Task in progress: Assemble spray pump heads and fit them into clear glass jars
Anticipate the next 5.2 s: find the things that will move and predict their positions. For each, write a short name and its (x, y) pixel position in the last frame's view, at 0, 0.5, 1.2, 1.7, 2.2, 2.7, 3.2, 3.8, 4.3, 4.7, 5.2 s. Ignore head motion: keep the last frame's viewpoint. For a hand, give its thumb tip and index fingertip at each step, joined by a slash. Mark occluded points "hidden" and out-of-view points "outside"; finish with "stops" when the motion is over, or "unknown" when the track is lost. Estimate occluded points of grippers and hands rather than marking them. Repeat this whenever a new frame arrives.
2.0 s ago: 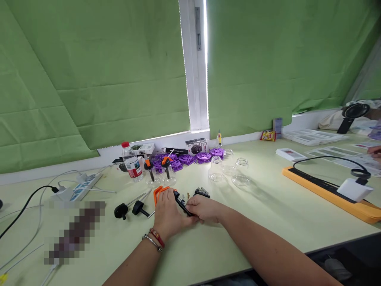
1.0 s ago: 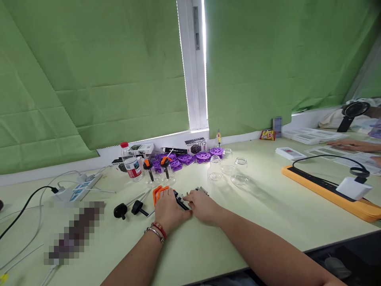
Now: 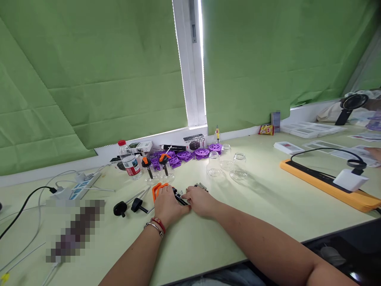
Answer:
black spray pump head with metal nozzle: (174, 191) (174, 192) (175, 191) (173, 190) (153, 184) (162, 189) (162, 197) (157, 199) stops
black plastic pump tube: (182, 202) (182, 202) (182, 201) (183, 202) (171, 195) (178, 196) (193, 194) (195, 201) (196, 201) (197, 201) (193, 199)
left hand: (186, 205)/(176, 194) (186, 205)/(176, 193) (186, 205)/(176, 194) (187, 205)/(175, 189) (175, 197)/(161, 178) (181, 201)/(168, 187) (177, 204)/(169, 202) (191, 206)/(192, 206) (184, 204)/(184, 208) (178, 205)/(180, 209) (178, 206)/(181, 209)
right hand: (191, 202)/(187, 206) (191, 202)/(186, 206) (191, 203)/(187, 205) (194, 198)/(189, 199) (191, 206)/(187, 207) (183, 200)/(188, 209) (199, 198)/(199, 200) (200, 201)/(203, 204) (201, 203)/(203, 204) (203, 205)/(206, 206) (196, 202)/(200, 202)

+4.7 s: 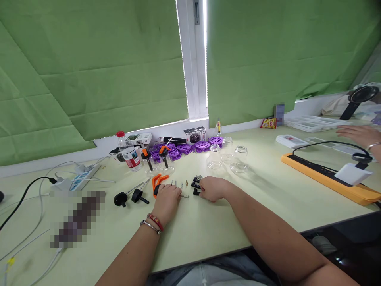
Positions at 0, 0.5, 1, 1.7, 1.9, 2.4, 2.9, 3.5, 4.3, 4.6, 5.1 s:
small metal spring: (185, 196) (185, 196) (185, 193) (191, 183) (192, 180) (195, 174) (199, 169) (198, 173) (198, 170) (197, 166) hidden
left hand: (178, 196)/(180, 200) (178, 197)/(181, 200) (181, 192)/(183, 194) (180, 193)/(182, 191) (180, 193)/(183, 191) (180, 195)/(183, 193) (182, 195)/(183, 194) (182, 196)/(184, 194) (180, 195)/(183, 194) (181, 196)/(183, 195) (178, 193)/(180, 192)
right hand: (203, 197)/(206, 197) (196, 193)/(200, 194) (189, 194)/(188, 194) (203, 177)/(200, 180) (202, 177)/(198, 178) (198, 173)/(192, 173) (198, 171)/(197, 169) (197, 174)/(197, 171) (207, 173)/(202, 171) (205, 174)/(201, 172) (201, 169)/(196, 169)

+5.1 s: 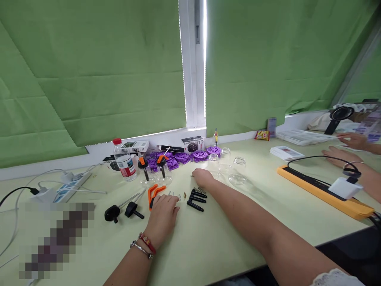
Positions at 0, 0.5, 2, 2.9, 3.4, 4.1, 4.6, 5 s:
black spray pump head with metal nozzle: (152, 203) (155, 203) (175, 190) (174, 214) (173, 209) (172, 202) (190, 179) (176, 193)
orange trigger lever: hidden (160, 216) (173, 203) (164, 232) (166, 224) (169, 213) (152, 204) (148, 192)
metal piston rod: hidden (152, 229) (184, 187) (181, 202) (177, 200) (171, 201) (167, 201) (167, 201)
left hand: (177, 206)/(179, 205) (149, 194)/(151, 193) (174, 201)/(173, 203) (169, 226)/(174, 222) unknown
right hand: (199, 179)/(195, 179) (205, 190)/(210, 195) (180, 192)/(178, 187) (178, 217)/(179, 210) (179, 194)/(182, 198) (174, 193)/(169, 198) (189, 176)/(187, 174) (178, 199)/(173, 184)

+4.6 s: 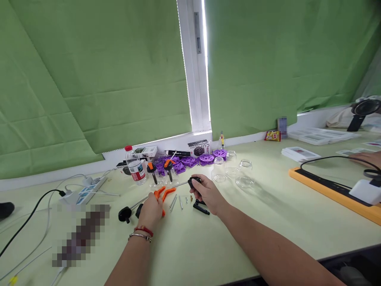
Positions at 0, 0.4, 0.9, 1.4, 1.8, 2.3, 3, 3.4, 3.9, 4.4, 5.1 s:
black spray pump head with metal nozzle: (194, 183) (181, 196) (150, 200) (133, 206) (123, 209) stops
orange trigger lever: (161, 207) (157, 195) (159, 208) (159, 208) (159, 208) (159, 208) hidden hidden hidden hidden hidden
black spray pump head with orange trigger: (168, 165) (168, 165) (168, 165) (168, 165) (168, 165) (170, 165) (172, 193) (171, 198) (170, 197) (168, 196) (166, 197)
clear glass jar: (170, 179) (170, 179) (170, 179) (170, 179) (170, 179) (173, 179) (170, 225) (171, 233) (169, 229) (168, 226) (164, 226)
left hand: (159, 198)/(158, 201) (161, 193)/(160, 195) (157, 192)/(155, 193) unknown
right hand: (193, 179)/(192, 178) (184, 202)/(179, 188) (181, 218)/(170, 195) (182, 221)/(169, 206) (183, 218)/(170, 207) (196, 188)/(192, 189) (197, 177)/(197, 190) (193, 183)/(199, 195) (193, 186)/(196, 192) (191, 187)/(194, 190) (190, 190)/(191, 188)

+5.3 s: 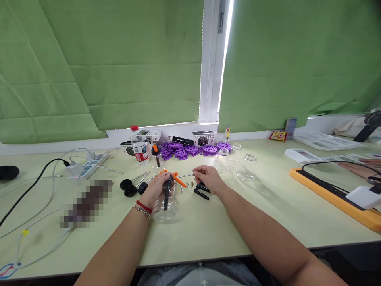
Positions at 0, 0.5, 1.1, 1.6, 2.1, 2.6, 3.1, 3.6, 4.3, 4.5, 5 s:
black spray pump head with orange trigger: (168, 178) (161, 177) (159, 177) (164, 183) (165, 180) (166, 180) (170, 181) (161, 180) (166, 180) (166, 180) (169, 184)
clear glass jar: (166, 204) (165, 198) (165, 197) (186, 183) (186, 179) (186, 180) (190, 186) (182, 180) (229, 175) (231, 174) (232, 172)
small brass nozzle tip: (194, 174) (189, 184) (192, 182) hidden hidden hidden hidden hidden hidden hidden hidden
left hand: (171, 174)/(174, 176) (162, 170)/(165, 169) (160, 169)/(162, 168) (166, 171)/(166, 175) (163, 168)/(165, 180) (161, 169)/(164, 178) (166, 171)/(166, 180) (158, 167)/(161, 178) (164, 169)/(166, 178) (165, 170)/(165, 179) (170, 172)/(169, 178)
right hand: (194, 173)/(194, 172) (193, 185)/(189, 184) (193, 181)/(189, 182) (187, 176)/(188, 179) (189, 183)/(189, 164) (193, 175)/(188, 168) (190, 182)/(188, 170) (196, 183)/(184, 182) (226, 183)/(234, 168) (226, 182)/(240, 164) (209, 188)/(207, 170)

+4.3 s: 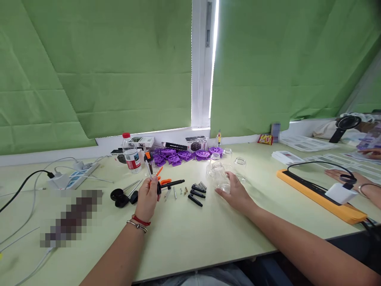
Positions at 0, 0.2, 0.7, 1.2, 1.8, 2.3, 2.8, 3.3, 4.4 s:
black spray pump head with orange trigger: (158, 188) (159, 188) (162, 192) (157, 175) (169, 182) (170, 185) (171, 190) (173, 188) (175, 189)
left hand: (157, 177)/(159, 186) (158, 177)/(158, 187) (163, 179)/(163, 185) (169, 187)/(157, 171) (180, 205)/(171, 176) (180, 205)/(171, 180) (183, 206)/(173, 185) (184, 205)/(175, 189) (186, 205)/(176, 192)
right hand: (218, 188)/(225, 173) (219, 187)/(231, 168) (202, 194)/(200, 175) (174, 190)/(175, 202) (177, 194)/(177, 211) (177, 195)/(177, 213) (186, 199)/(178, 201) stops

